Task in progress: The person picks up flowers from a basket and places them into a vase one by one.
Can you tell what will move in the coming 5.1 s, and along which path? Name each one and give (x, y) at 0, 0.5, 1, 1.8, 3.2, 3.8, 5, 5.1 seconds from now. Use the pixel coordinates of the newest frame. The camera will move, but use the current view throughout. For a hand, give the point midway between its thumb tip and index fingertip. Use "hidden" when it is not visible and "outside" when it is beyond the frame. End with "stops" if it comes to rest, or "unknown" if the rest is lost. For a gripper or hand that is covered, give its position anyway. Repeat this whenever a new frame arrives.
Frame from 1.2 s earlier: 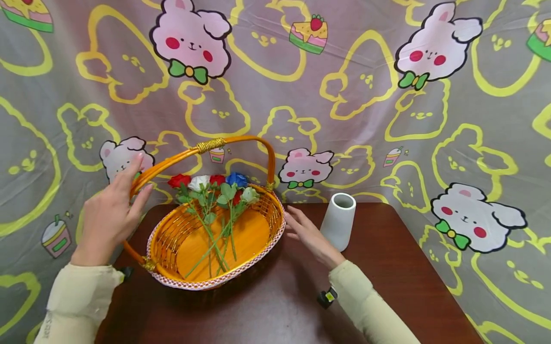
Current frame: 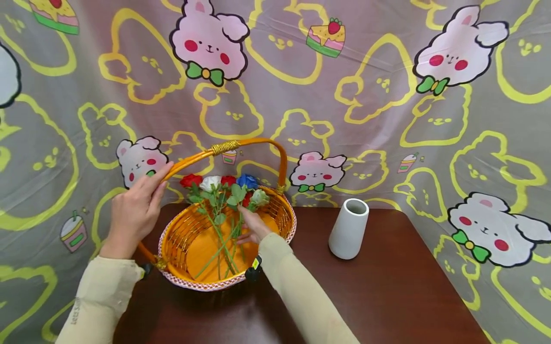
blue rose: (242, 203) (240, 203) (243, 203) (241, 205) (242, 196) (248, 194) (269, 202) (272, 203)
right hand: (241, 209) (244, 219) (241, 218) (245, 218) (240, 209) (246, 208) (266, 222) (269, 222)

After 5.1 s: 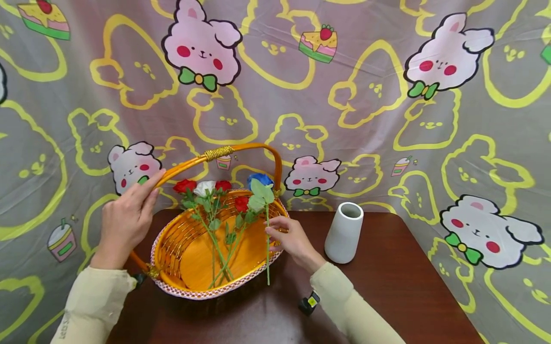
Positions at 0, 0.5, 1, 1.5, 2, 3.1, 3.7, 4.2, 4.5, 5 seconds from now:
blue rose: (266, 208) (285, 206) (311, 194) (338, 182) (364, 165) (392, 158) (389, 167) (379, 169) (375, 171) (367, 172)
right hand: (264, 227) (282, 227) (307, 215) (333, 200) (356, 182) (378, 171) (376, 179) (368, 183) (365, 186) (358, 189)

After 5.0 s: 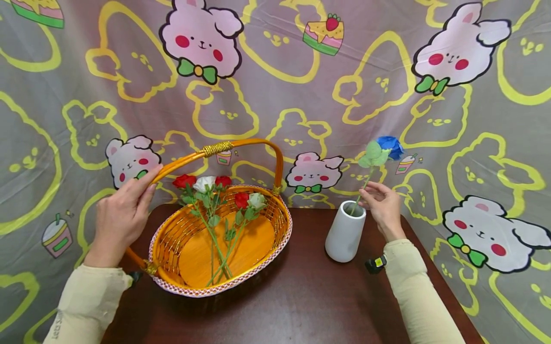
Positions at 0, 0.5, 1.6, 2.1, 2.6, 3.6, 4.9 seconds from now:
right hand: (361, 188) (358, 191) (361, 194) (360, 196) (360, 197) (289, 202) (241, 225)

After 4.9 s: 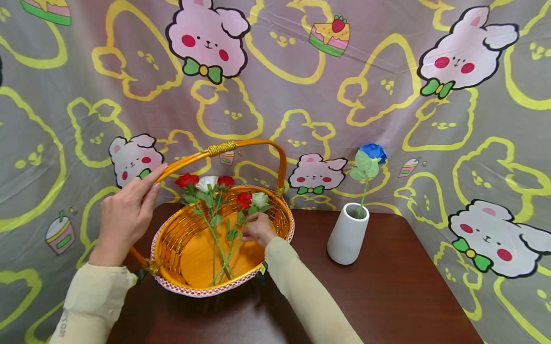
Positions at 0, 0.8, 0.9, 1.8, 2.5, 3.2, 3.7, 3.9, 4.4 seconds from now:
pale green rose: (245, 222) (247, 217) (248, 214) (264, 202) (304, 195) (345, 188) (390, 175) (405, 168) (432, 159)
right hand: (243, 226) (242, 218) (243, 217) (260, 214) (298, 208) (337, 199) (376, 184) (391, 177) (414, 168)

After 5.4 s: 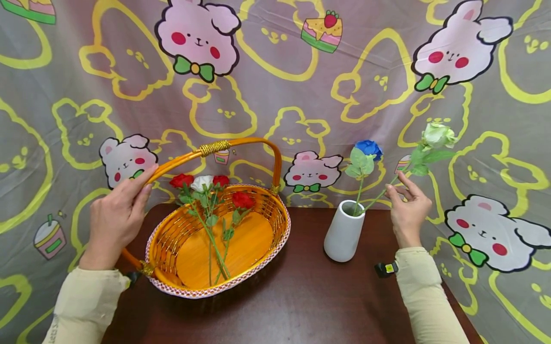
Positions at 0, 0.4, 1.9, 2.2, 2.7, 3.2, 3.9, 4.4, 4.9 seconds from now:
pale green rose: (405, 171) (402, 173) (393, 174) (391, 175) (389, 175) (386, 175) stops
right hand: (394, 178) (388, 182) (375, 188) (373, 190) (370, 192) (368, 194) (365, 197) stops

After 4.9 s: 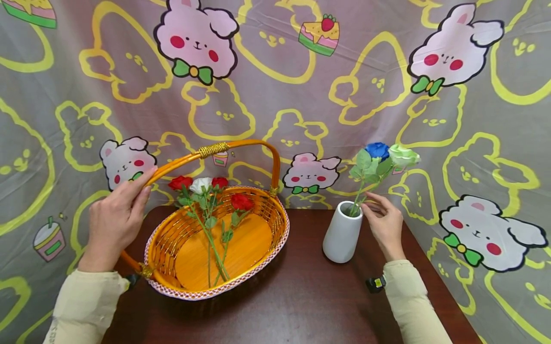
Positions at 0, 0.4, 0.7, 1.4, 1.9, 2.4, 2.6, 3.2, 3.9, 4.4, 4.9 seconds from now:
pale green rose: (381, 180) (380, 181) (379, 182) (373, 191) stops
right hand: (365, 200) (365, 199) (365, 202) (355, 199) (291, 204) (233, 217) (215, 219) (202, 234) (202, 236) (202, 224) (204, 227)

